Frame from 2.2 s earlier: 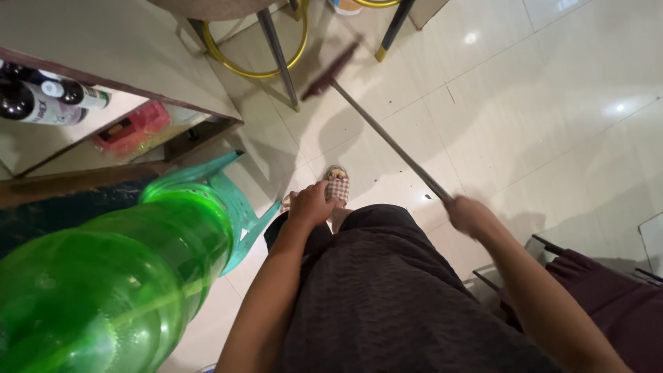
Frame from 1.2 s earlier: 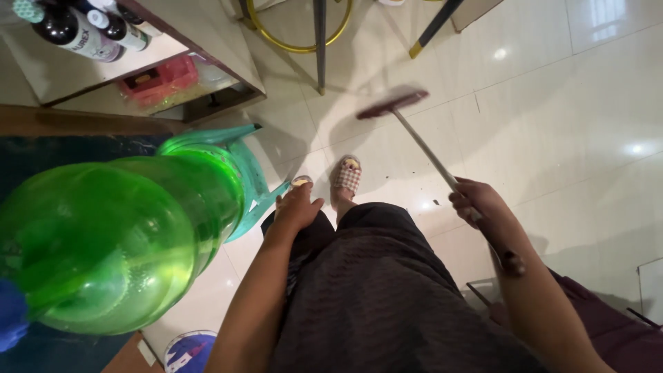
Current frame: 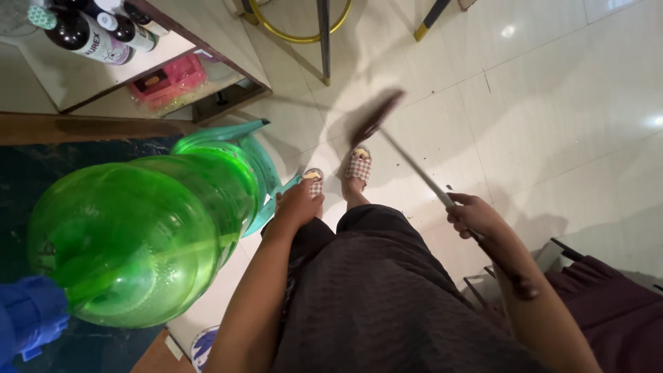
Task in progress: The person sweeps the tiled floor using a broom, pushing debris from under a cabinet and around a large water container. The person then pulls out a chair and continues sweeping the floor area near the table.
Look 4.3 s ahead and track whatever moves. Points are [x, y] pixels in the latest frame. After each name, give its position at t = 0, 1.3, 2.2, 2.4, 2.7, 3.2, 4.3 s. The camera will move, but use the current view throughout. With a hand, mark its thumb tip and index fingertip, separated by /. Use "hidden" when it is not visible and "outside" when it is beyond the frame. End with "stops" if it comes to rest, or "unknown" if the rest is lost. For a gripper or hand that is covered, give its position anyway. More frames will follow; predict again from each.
broom with metal pole and brown head: [433, 186] [412, 186] [466, 170] [409, 170] [448, 165] [465, 140] [436, 221]
left hand: [322, 197]/[312, 181] [327, 203]/[314, 185] [349, 190]/[337, 174] [350, 192]/[340, 175] [351, 176]/[339, 161] [372, 166]/[360, 148] [413, 94]/[419, 84]
right hand: [451, 210]/[447, 197] [426, 214]/[426, 202] [475, 205]/[474, 191] [428, 196]/[424, 183] [467, 194]/[464, 184] [477, 161]/[470, 152] [414, 231]/[409, 231]

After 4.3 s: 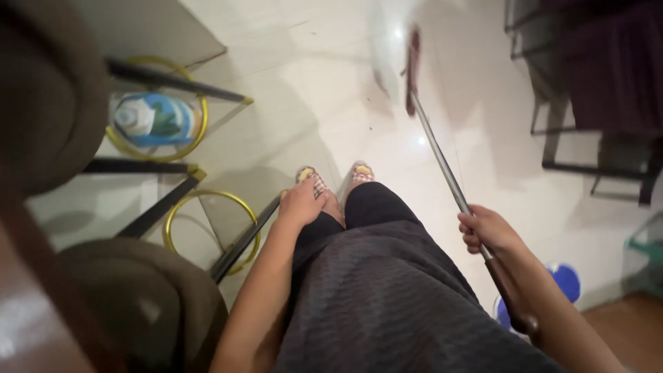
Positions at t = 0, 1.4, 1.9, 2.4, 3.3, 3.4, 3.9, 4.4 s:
broom with metal pole and brown head: [454, 186] [479, 235] [469, 174] [448, 220] [384, 182] [384, 210] [394, 211] [401, 136]
left hand: [327, 193]/[316, 178] [357, 225]/[346, 208] [368, 225]/[357, 209] [348, 156]/[345, 139] [324, 101]/[326, 89] [328, 98]/[331, 87] [318, 98]/[319, 85] [331, 103]/[333, 92]
right hand: [460, 215]/[458, 217] [483, 242]/[486, 247] [472, 196]/[477, 203] [436, 234]/[437, 243] [373, 204]/[371, 193] [370, 227]/[369, 223] [367, 208]/[369, 213] [395, 159]/[391, 156]

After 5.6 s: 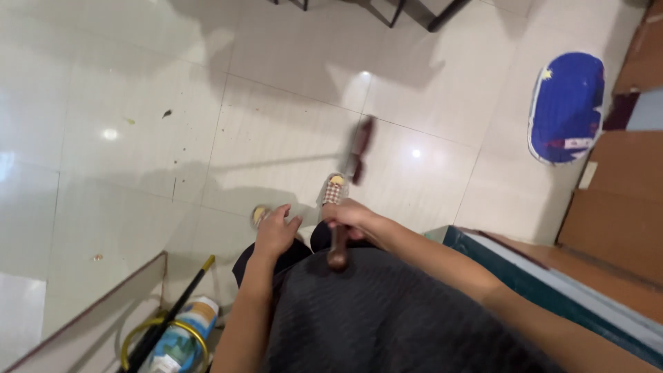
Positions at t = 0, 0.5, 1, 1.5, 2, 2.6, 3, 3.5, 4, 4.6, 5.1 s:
broom with metal pole and brown head: [346, 202] [333, 163] [374, 118] [228, 129] [267, 139] [197, 135] [287, 85] [208, 75] [238, 18] [191, 22] [268, 26]
left hand: [300, 217]/[288, 205] [290, 210]/[281, 203] [248, 187]/[239, 178] [223, 190]/[216, 185] [204, 196]/[197, 191] [209, 200]/[204, 196] [203, 179]/[199, 175] [222, 158]/[218, 159] [229, 128]/[222, 131] [248, 129]/[239, 135] [243, 124]/[235, 127]
right hand: [327, 215]/[330, 221] [358, 184]/[355, 187] [366, 139]/[370, 142] [243, 141]/[248, 138] [277, 156]/[281, 160] [222, 139]/[222, 142] [301, 105]/[309, 108] [220, 90]/[227, 90] [260, 23]/[269, 29] [207, 25]/[212, 30] [287, 39]/[290, 45]

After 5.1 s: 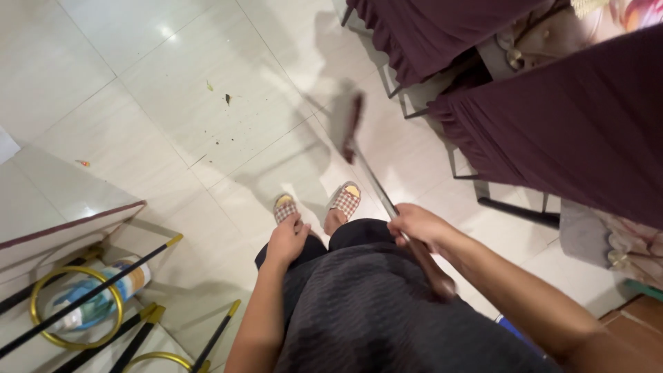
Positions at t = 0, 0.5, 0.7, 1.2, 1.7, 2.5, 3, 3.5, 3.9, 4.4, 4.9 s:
broom with metal pole and brown head: [385, 201] [343, 161] [342, 162] [464, 122] [513, 101] [451, 127] [381, 224] [418, 368] outside outside [436, 329]
chair with purple cover: [549, 130] [549, 130] [549, 130] [549, 130] [517, 142] [462, 186] [417, 231] [433, 312] [447, 370] outside outside
left hand: [308, 225]/[298, 215] [317, 196]/[306, 166] [347, 183]/[353, 135] [486, 135]/[477, 128] [567, 77]/[593, 13] [462, 132]/[476, 111] [395, 223]/[410, 215] [426, 366]/[448, 366] outside outside [445, 331]/[466, 326]
right hand: [392, 224]/[390, 225] [357, 181]/[354, 182] [363, 184]/[355, 186] [554, 224]/[549, 223] [662, 223]/outside [607, 288]/[605, 286] outside outside outside outside [439, 340]/[433, 337]

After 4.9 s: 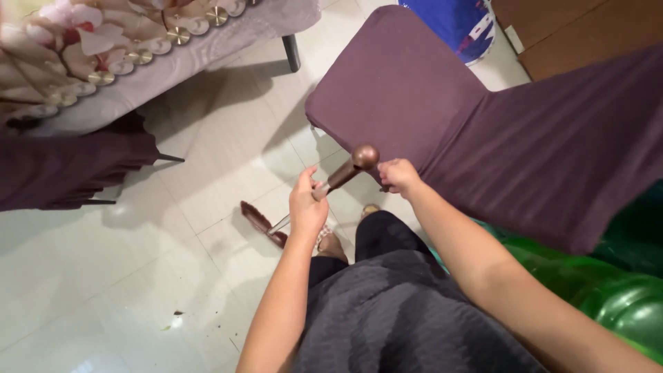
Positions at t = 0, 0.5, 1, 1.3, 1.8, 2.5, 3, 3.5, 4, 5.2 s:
broom with metal pole and brown head: [313, 199] [321, 172] [329, 176] [326, 180] [330, 182] [332, 182] [327, 187] [321, 194] [317, 193] [127, 163]
left hand: [317, 190]/[314, 167] [327, 166]/[320, 147] [334, 171]/[327, 156] [331, 175]/[322, 159] [336, 175]/[329, 159] [336, 180]/[330, 162] [330, 182]/[322, 166] [323, 190]/[314, 172] [323, 189]/[309, 170] [129, 150]/[107, 132]
right hand: [379, 164]/[379, 168] [399, 110]/[404, 125] [406, 114]/[412, 114] [423, 105]/[426, 110] [381, 108]/[390, 122] [378, 116]/[389, 125] [370, 126]/[376, 134] [364, 117]/[379, 129] [337, 121]/[342, 125] outside

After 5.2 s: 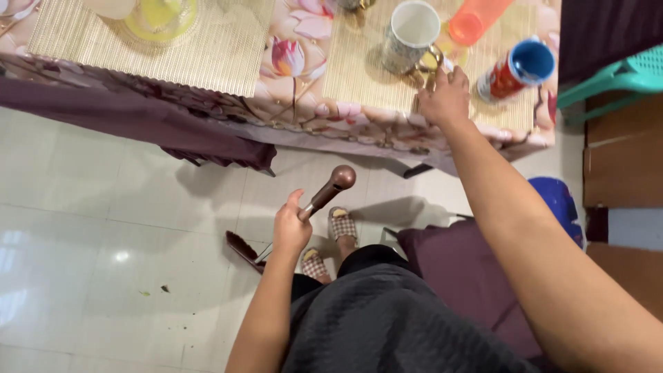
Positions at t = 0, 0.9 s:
broom with metal pole and brown head: [295, 221] [277, 214]
left hand: [304, 213]/[301, 190] [282, 205]/[276, 185]
right hand: [421, 92]/[442, 69] [325, 167]/[321, 166]

